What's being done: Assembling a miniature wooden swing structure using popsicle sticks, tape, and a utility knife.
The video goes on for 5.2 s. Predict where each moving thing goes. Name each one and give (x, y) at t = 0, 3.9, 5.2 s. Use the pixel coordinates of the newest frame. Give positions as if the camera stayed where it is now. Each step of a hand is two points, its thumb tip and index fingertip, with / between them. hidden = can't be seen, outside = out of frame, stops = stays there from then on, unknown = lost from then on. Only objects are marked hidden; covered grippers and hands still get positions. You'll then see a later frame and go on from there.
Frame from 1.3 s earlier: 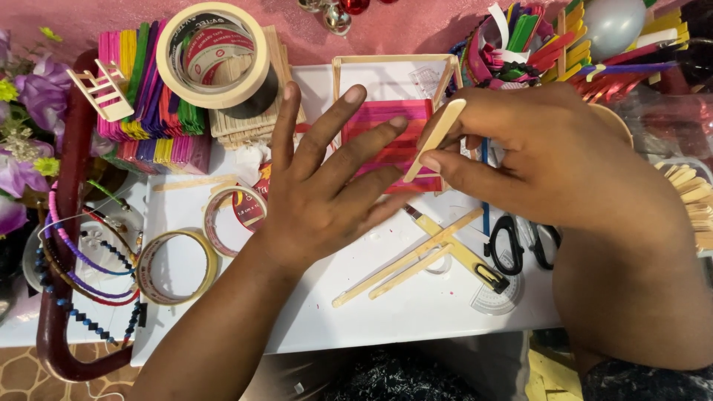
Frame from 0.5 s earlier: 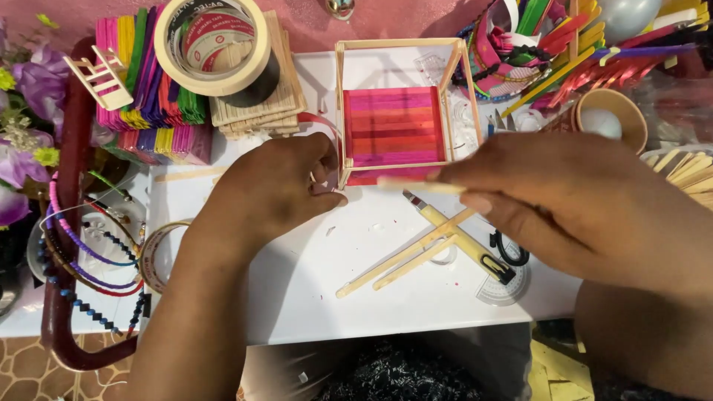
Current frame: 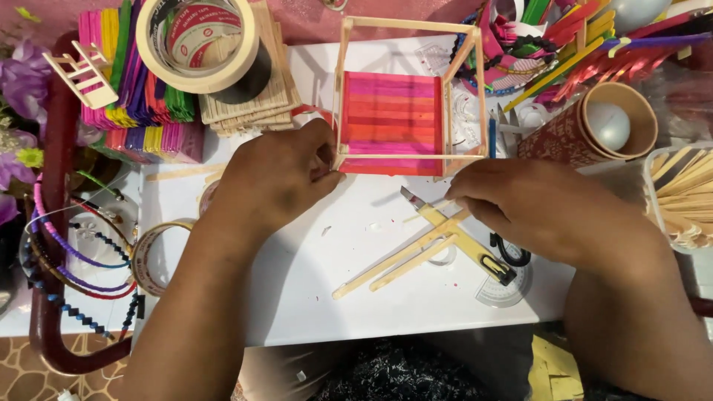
popsicle-stick frame with pink and red floor: (401, 106) (402, 96) (382, 65)
long joined wooden stick strip: (405, 252) (548, 95) (424, 84)
left hand: (333, 179)/(325, 160) (357, 147)/(375, 129) (295, 117)/(315, 114)
right hand: (469, 207)/(458, 206) (691, 149)/outside (510, 110)/(482, 100)

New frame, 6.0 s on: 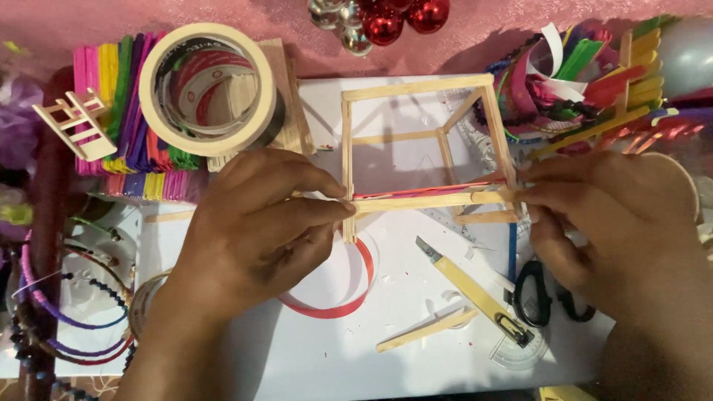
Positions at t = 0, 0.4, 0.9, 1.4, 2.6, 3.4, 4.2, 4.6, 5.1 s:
left hand: (331, 211)/(342, 211) (337, 213)/(345, 215) (339, 218)/(346, 211) (340, 210)/(342, 200) (345, 211)/(347, 200) (346, 209)/(343, 200) (338, 223)/(344, 203) (339, 214)/(344, 200) (342, 208)/(341, 200)

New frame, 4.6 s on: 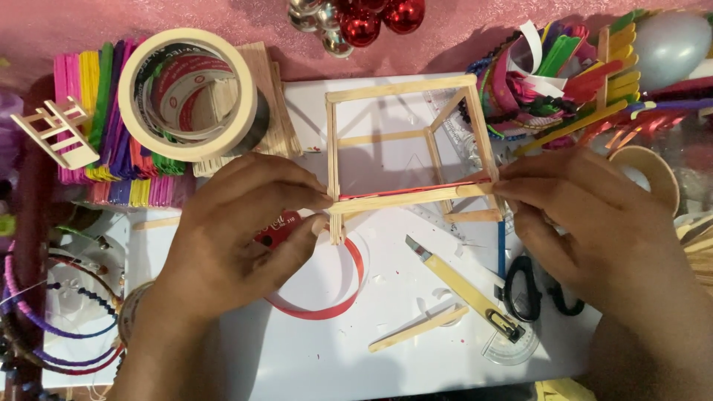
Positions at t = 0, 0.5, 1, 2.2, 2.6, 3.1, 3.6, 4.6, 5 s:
popsicle-stick frame with pink and red floor: (408, 158) (408, 157) (409, 158) (410, 158) (410, 160) (409, 160) (411, 161) (434, 167) (418, 204)
long joined wooden stick strip: (457, 192) (457, 190) (459, 190) (459, 193) (459, 194) (460, 193) (462, 197) (610, 98) (609, 118)
left hand: (320, 215)/(325, 202) (323, 209)/(323, 202) (322, 210)/(324, 201) (324, 211)/(327, 201) (324, 215)/(329, 204) (324, 213)/(328, 199) (317, 190)/(309, 197) (364, 252)/(361, 229) (321, 268)/(335, 271)
right hand: (515, 202)/(499, 192) (524, 198)/(500, 187) (521, 199)/(493, 180) (497, 196)/(487, 177) (512, 185)/(488, 178) (513, 188)/(489, 178) (513, 199)/(497, 173) (572, 170)/(539, 173) (560, 168)/(538, 199)

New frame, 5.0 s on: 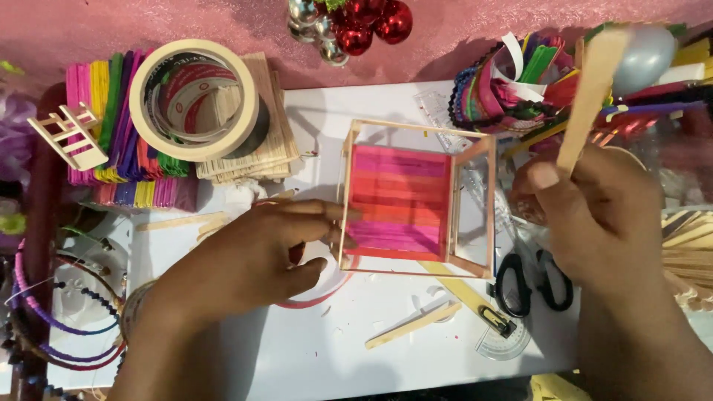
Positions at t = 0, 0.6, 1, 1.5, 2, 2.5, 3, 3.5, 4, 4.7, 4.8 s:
popsicle-stick frame with pink and red floor: (410, 200) (403, 202) (404, 193) (404, 191) (404, 191) (404, 190) (410, 211) (414, 220) (409, 217) (431, 240) (427, 242)
long joined wooden stick strip: (582, 117) (563, 124) (514, 116) (508, 116) (500, 125) (490, 124) (519, 113) (522, 115) (445, 122) (445, 148) (445, 148)
left hand: (319, 263)/(332, 265) (312, 181)/(310, 123) (324, 179)/(327, 135) (325, 180)/(328, 135) (328, 176)/(327, 125) (337, 181)/(331, 120) (351, 172)/(341, 129) (359, 187)/(357, 162) (348, 178)/(342, 149) (360, 218)/(368, 208) (354, 215)/(370, 212)
right hand: (539, 163)/(521, 194) (523, 162)/(497, 151) (487, 165)/(467, 136) (482, 162)/(468, 132) (475, 166)/(461, 135) (461, 172)/(449, 132) (485, 169)/(471, 142) (481, 167)/(458, 144) (466, 180)/(475, 137) (504, 223)/(517, 204) (515, 233)/(517, 208)

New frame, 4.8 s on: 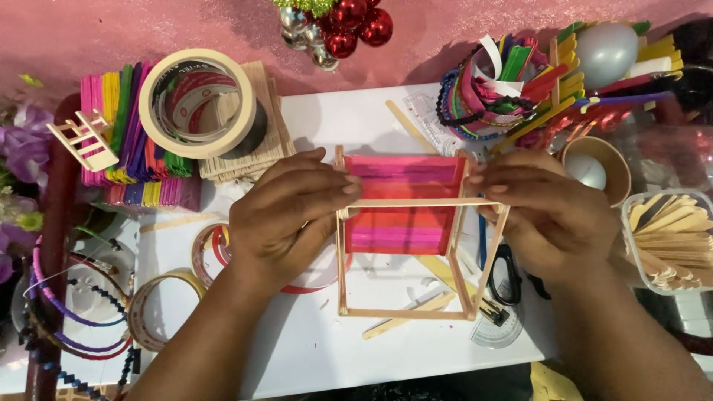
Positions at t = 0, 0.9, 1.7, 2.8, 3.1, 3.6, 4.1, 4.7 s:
popsicle-stick frame with pink and red floor: (410, 225) (412, 238) (406, 253) (403, 181) (404, 191) (409, 171) (399, 173) (417, 188)
left hand: (341, 202)/(355, 197) (337, 209)/(353, 199) (349, 200)/(342, 179) (301, 158)/(283, 127) (315, 160)/(290, 137) (294, 188)/(314, 116) (345, 218)/(294, 115) (356, 239)/(317, 123)
right hand: (491, 214)/(491, 191) (493, 208)/(490, 186) (472, 203)/(486, 179) (528, 171)/(500, 153) (505, 180)/(496, 169) (486, 191)/(491, 177) (499, 189)/(487, 174) (537, 190)/(458, 111)

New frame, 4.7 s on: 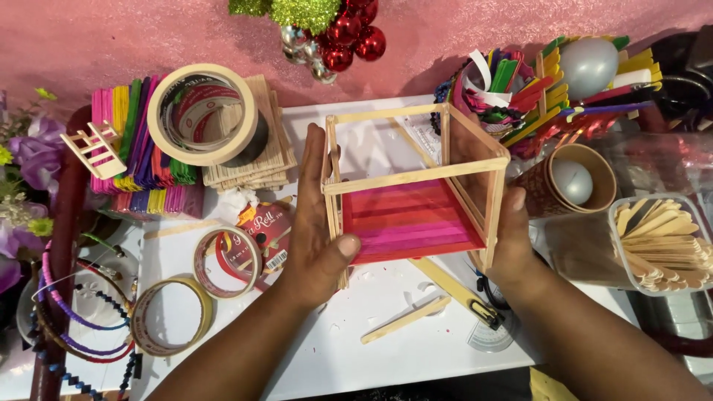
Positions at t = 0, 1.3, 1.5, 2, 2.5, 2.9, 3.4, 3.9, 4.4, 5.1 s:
popsicle-stick frame with pink and red floor: (410, 192) (411, 192) (411, 191) (408, 191) (407, 191) (410, 190) (408, 189) (383, 168) (375, 162) (412, 147)
left hand: (351, 239)/(315, 132) (322, 221)/(313, 131) (321, 222)/(321, 133) (321, 212)/(322, 133) (324, 201)/(320, 136) (327, 204)/(324, 135) (335, 210)/(310, 134) (288, 196)/(288, 132) (263, 184)/(302, 131) (343, 178)/(351, 150)
right hand: (520, 192)/(448, 120) (506, 182)/(455, 120) (504, 185)/(447, 123) (494, 176)/(446, 126) (493, 169)/(448, 128) (494, 165)/(452, 132) (498, 167)/(448, 136) (498, 158)/(450, 126) (478, 174)/(448, 147) (506, 197)/(487, 166)

